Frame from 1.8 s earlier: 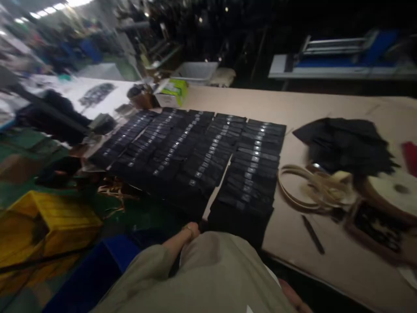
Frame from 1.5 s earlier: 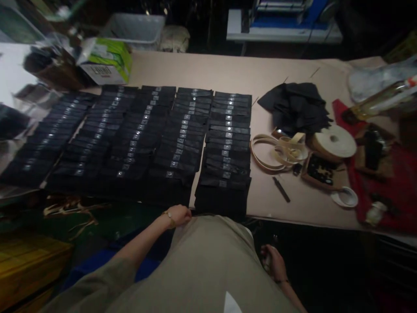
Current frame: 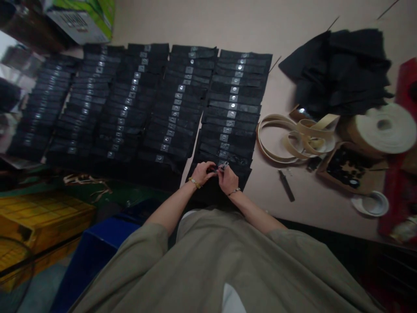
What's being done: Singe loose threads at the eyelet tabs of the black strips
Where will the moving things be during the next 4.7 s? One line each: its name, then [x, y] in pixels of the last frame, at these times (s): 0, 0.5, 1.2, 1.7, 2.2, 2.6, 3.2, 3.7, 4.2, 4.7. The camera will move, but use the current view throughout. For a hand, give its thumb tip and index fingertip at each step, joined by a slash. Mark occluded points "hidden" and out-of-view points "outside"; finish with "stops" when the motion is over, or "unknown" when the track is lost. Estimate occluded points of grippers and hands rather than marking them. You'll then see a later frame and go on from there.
pronged metal tool with white-wrapped handle: [222, 169] [217, 170] [238, 167] [225, 163] [223, 159] [234, 159] [235, 166] [238, 155] [232, 157] [220, 156]
left hand: [215, 173]/[215, 167] [213, 173]/[215, 168] [222, 164]/[223, 163] [221, 163]/[222, 162] [219, 163]/[220, 161] [221, 164]/[221, 160] [217, 164]/[219, 159] [224, 153]/[224, 153] [222, 153]/[223, 152] [220, 152]/[220, 151]
right hand: [217, 170]/[218, 169] [215, 171]/[215, 170] [229, 165]/[230, 164] [224, 162]/[222, 160] [221, 159]/[220, 158] [227, 160]/[225, 159] [224, 163]/[223, 158] [228, 155]/[228, 151] [225, 155]/[223, 152] [220, 152]/[218, 152]

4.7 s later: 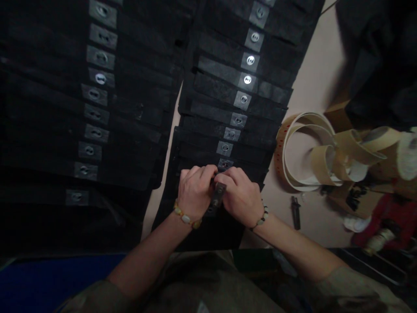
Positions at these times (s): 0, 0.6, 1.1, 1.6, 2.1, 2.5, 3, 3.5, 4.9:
pronged metal tool with white-wrapped handle: [218, 190] [273, 220] [261, 176] [242, 172] [215, 175] [250, 177] [262, 151] [261, 148] [274, 132]
left hand: [216, 178]/[216, 175] [214, 180]/[214, 173] [225, 166]/[225, 164] [222, 165]/[220, 160] [218, 165]/[218, 160] [213, 164]/[217, 161] [225, 147]/[227, 145] [223, 150]/[223, 141] [234, 133]/[236, 131]
right hand: [218, 182]/[213, 179] [236, 191]/[236, 190] [238, 171]/[242, 168] [229, 168]/[227, 165] [220, 169]/[214, 168] [232, 172]/[230, 169] [236, 151]/[236, 148] [235, 151]/[235, 149] [247, 136]/[248, 131]

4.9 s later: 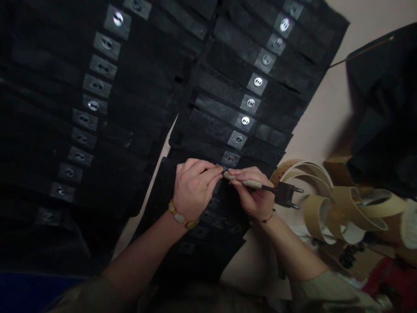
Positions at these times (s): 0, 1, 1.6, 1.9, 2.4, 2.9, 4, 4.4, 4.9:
pronged metal tool with white-wrapped handle: [260, 186] [212, 185] [261, 190] [275, 171] [246, 169] [243, 176] [268, 132] [259, 149] [295, 220]
left hand: [221, 173]/[224, 171] [213, 171]/[215, 159] [210, 171]/[215, 164] [231, 159]/[232, 158] [227, 157]/[227, 149] [223, 160]/[226, 151] [232, 139]/[236, 129] [235, 140]/[235, 131] [242, 138]/[240, 137]
right hand: [233, 181]/[234, 178] [214, 175]/[209, 175] [234, 180]/[232, 178] [246, 165]/[249, 162] [235, 163]/[230, 160] [233, 164]/[228, 164] [244, 134]/[240, 135] [254, 141]/[249, 140] [281, 220]/[277, 217]

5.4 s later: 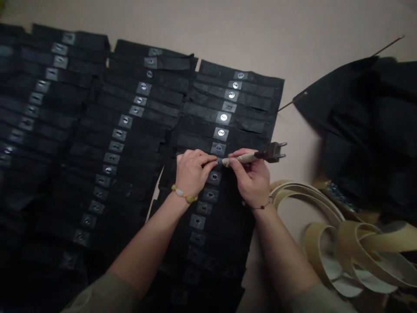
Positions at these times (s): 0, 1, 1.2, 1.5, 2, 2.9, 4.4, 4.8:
pronged metal tool with white-wrapped handle: [253, 156] [241, 158] [223, 146] [210, 154] [251, 132] [228, 131] [225, 114] [255, 111]
left hand: [216, 161]/[216, 158] [214, 161]/[217, 158] [211, 161]/[213, 149] [206, 162]/[212, 152] [217, 147]/[219, 146] [212, 146]/[217, 137] [216, 131]/[218, 124] [215, 131]/[218, 121]
right hand: [231, 161]/[233, 157] [221, 157]/[225, 156] [213, 154]/[215, 155] [208, 157]/[206, 156] [227, 140]/[231, 139] [213, 139]/[211, 140] [215, 122]/[215, 122] [224, 119]/[225, 119]

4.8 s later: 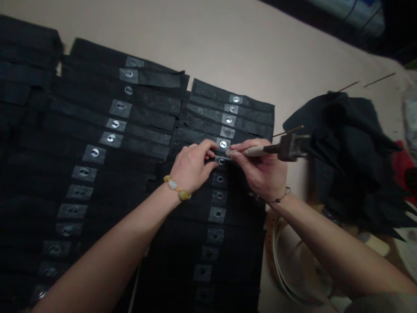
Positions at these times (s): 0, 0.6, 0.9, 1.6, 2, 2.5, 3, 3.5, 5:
pronged metal tool with white-wrapped handle: [266, 150] [256, 184] [251, 182] [253, 230] [262, 263] [330, 261] [259, 132] [258, 132] [283, 95]
left hand: [214, 161]/[217, 150] [209, 159]/[215, 151] [208, 159]/[215, 151] [208, 160]/[214, 152] [209, 160]/[216, 151] [212, 157]/[217, 149] [223, 144]/[227, 142] [223, 145]/[227, 141] [212, 139]/[220, 127]
right hand: [229, 155]/[230, 154] [228, 187]/[226, 184] [229, 184]/[229, 181] [229, 226]/[228, 226] [227, 254]/[225, 253] [260, 225]/[267, 225] [236, 139]/[237, 138] [234, 138]/[236, 136] [233, 118]/[233, 117]

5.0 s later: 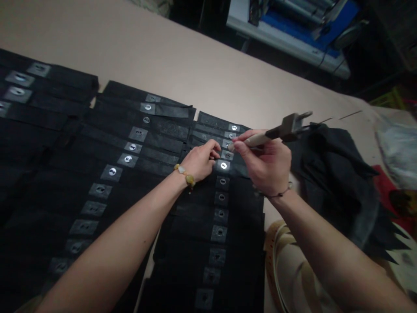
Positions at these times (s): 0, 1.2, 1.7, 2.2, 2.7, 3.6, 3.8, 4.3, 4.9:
pronged metal tool with white-wrapped handle: [268, 136] [260, 144] [260, 144] [257, 145] [251, 145] [242, 133] [268, 137] [249, 144] [255, 130]
left hand: [213, 162]/[220, 153] [226, 156]/[230, 154] [230, 154]/[230, 155] [229, 157]/[231, 155] [228, 157]/[229, 152] [218, 155]/[223, 142] [217, 151]/[221, 137] [217, 148]/[224, 142] [228, 145]/[228, 144]
right hand: [232, 149]/[231, 147] [244, 147]/[243, 146] [244, 147]/[244, 146] [242, 148]/[242, 147] [234, 149]/[235, 149] [230, 144]/[230, 142] [236, 149]/[235, 147] [235, 147]/[237, 146] [238, 138]/[238, 136]

